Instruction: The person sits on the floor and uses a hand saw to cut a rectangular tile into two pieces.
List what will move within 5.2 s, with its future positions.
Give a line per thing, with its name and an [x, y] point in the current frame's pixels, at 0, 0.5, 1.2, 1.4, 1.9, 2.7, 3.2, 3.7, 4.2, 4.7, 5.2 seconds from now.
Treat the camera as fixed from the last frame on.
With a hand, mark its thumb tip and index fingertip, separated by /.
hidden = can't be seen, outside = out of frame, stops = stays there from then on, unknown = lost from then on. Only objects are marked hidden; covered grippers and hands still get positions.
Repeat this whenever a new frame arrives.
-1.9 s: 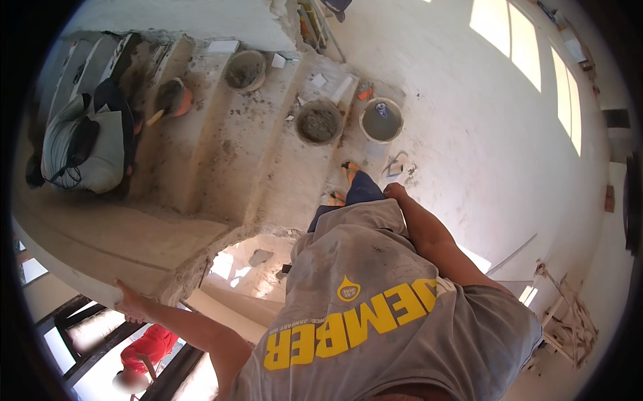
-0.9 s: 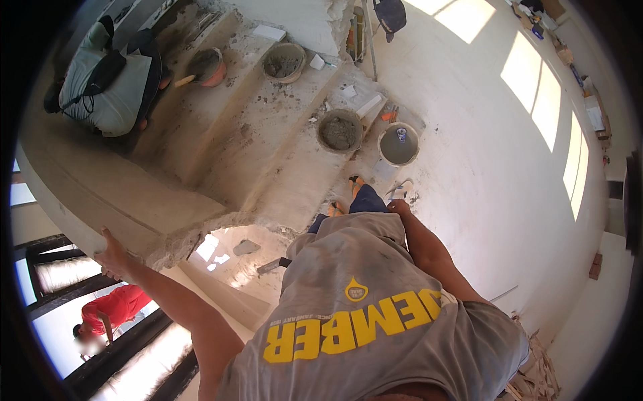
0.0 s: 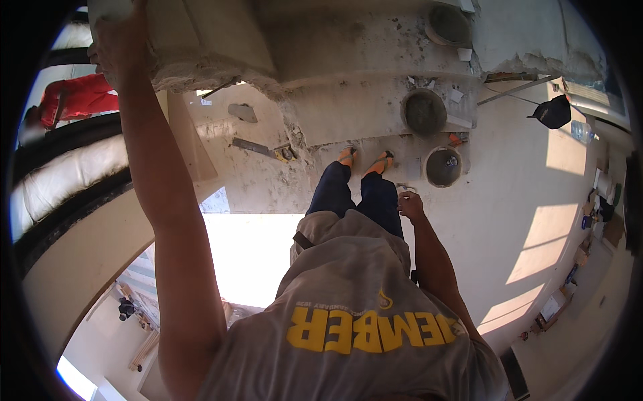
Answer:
hand saw with yellow handle: [264, 150] [264, 150] [264, 150] [264, 150] [264, 150] [264, 150] [264, 150] [277, 158] [276, 169] [269, 168] [269, 168]
white rectangular block tile: [265, 128] [265, 128] [265, 128] [265, 128] [265, 128] [265, 128] [265, 128] [265, 128] [273, 128] [271, 142] [269, 161]
left hand: outside/[99, 25] [135, 5]/[89, 33] [279, 82]/[260, 58] [334, 221]/[328, 223] [297, 257]/[297, 252] [248, 273]/[246, 271] [268, 181]/[267, 180] [268, 108]/[262, 102] [272, 102]/[257, 91] [257, 119]/[248, 119] [245, 150]/[244, 156]
right hand: [398, 197]/[397, 198] [378, 207]/[381, 209] [358, 249]/[359, 246] [352, 253]/[356, 251] [335, 270]/[335, 266] [283, 294]/[284, 293] [291, 193]/[292, 188] [285, 158]/[286, 155] [282, 183]/[286, 177] [277, 157]/[295, 156] [283, 174]/[301, 168]

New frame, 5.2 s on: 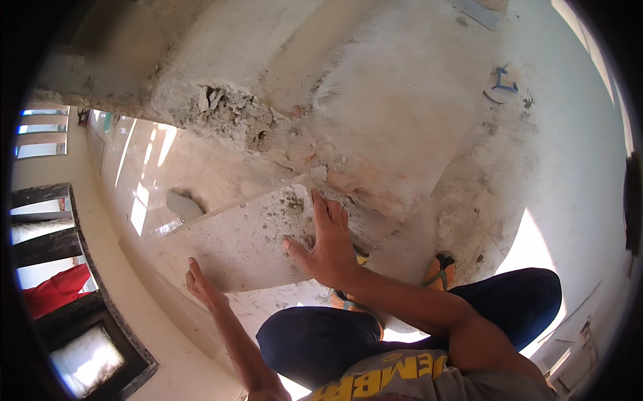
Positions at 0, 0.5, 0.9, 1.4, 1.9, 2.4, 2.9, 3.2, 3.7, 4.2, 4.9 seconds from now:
hand saw with yellow handle: [360, 259] [360, 259] [292, 266] [310, 255] [422, 271] [593, 253] [482, 161] [480, 161] [480, 167] [483, 193] [494, 192]
white rectangular block tile: [246, 244] [357, 155] [356, 158] [356, 158] [370, 144] [369, 147] [348, 139] [347, 147] [344, 152] [358, 149] [343, 141]
left hand: [190, 258]/[204, 272] [267, 199]/[284, 204] [236, 216]/[248, 215] [352, 112]/[331, 119] [443, 91]/[406, 61] [464, 57]/[448, 43] [407, 81]/[387, 81] [398, 79]/[377, 88] [398, 77]/[375, 93] [406, 76]/[384, 95] [397, 75]/[374, 87]
right hand: [286, 243]/[318, 192] [429, 82]/[440, 87] [328, 276]/[335, 269] [359, 239]/[357, 230] [484, 305]/[479, 281] unknown

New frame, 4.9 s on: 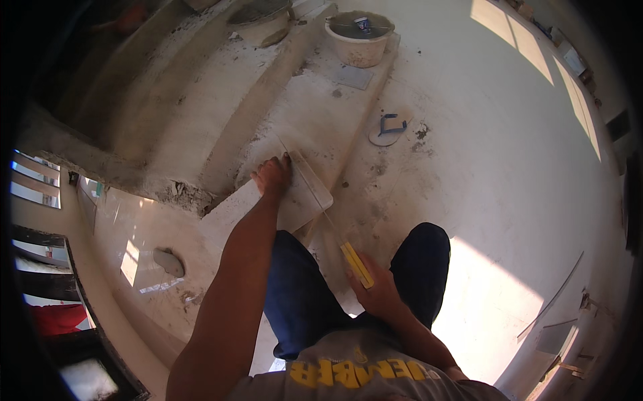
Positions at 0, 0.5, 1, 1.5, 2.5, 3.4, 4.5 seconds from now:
hand saw with yellow handle: [329, 219] [337, 231] [338, 226] [340, 227] [338, 223] [353, 243] [347, 240]
right hand: [350, 274]/[356, 252] [357, 272]/[360, 253] [363, 275]/[366, 258] [365, 273]/[369, 252] [367, 270]/[367, 256] [374, 285]/[376, 268] [370, 289]/[373, 267]

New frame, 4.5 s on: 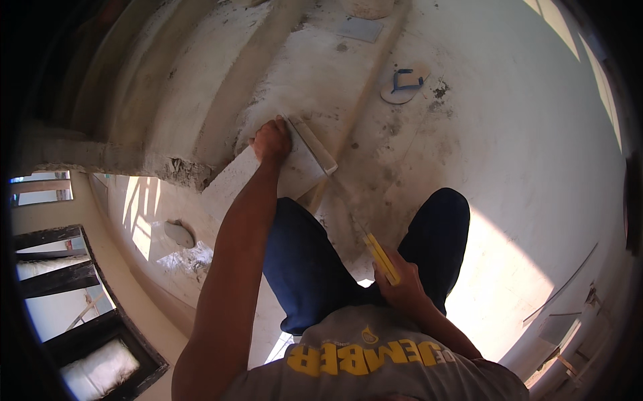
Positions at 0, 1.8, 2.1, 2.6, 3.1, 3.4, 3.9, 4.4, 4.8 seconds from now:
hand saw with yellow handle: [352, 213] [339, 194] [324, 163] [317, 157] [328, 173] [353, 208] [352, 205] [351, 204] [322, 163]
right hand: [374, 268]/[379, 243] [366, 241]/[369, 224] [352, 212]/[355, 200] [350, 205]/[352, 191] [357, 222]/[360, 203] [375, 254]/[378, 234] [376, 252]/[379, 232] [371, 248]/[375, 228] [350, 210]/[355, 199]

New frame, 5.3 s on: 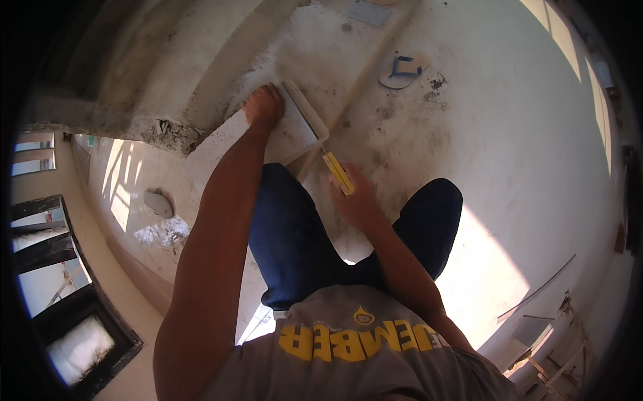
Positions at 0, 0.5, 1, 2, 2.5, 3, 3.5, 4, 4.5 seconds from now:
right hand: [336, 187]/[341, 175] [338, 184]/[343, 173] [338, 192]/[346, 180] [336, 183]/[342, 172] [334, 176]/[341, 166] [333, 172]/[340, 165] stops

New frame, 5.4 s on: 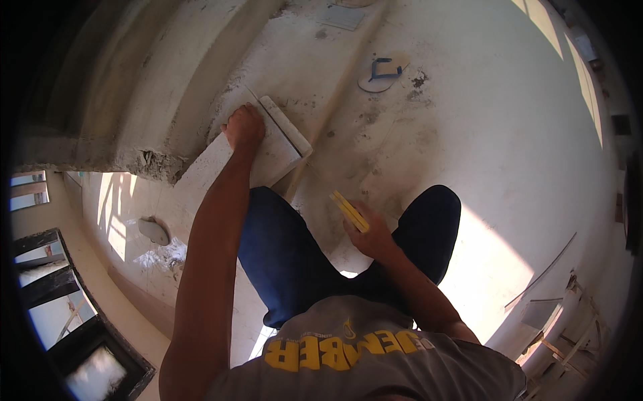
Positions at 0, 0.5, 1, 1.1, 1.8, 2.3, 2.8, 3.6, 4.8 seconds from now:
hand saw with yellow handle: [314, 172] [325, 183] [329, 183] [301, 151] [309, 167] [309, 162] [314, 170] [307, 153] [331, 190]
right hand: [343, 218]/[347, 205] [350, 224]/[350, 211] [348, 229]/[352, 210] [332, 204]/[337, 186] [341, 217]/[342, 202] [337, 209]/[339, 196] [341, 218]/[342, 204] [337, 198]/[338, 184] [352, 230]/[354, 216]

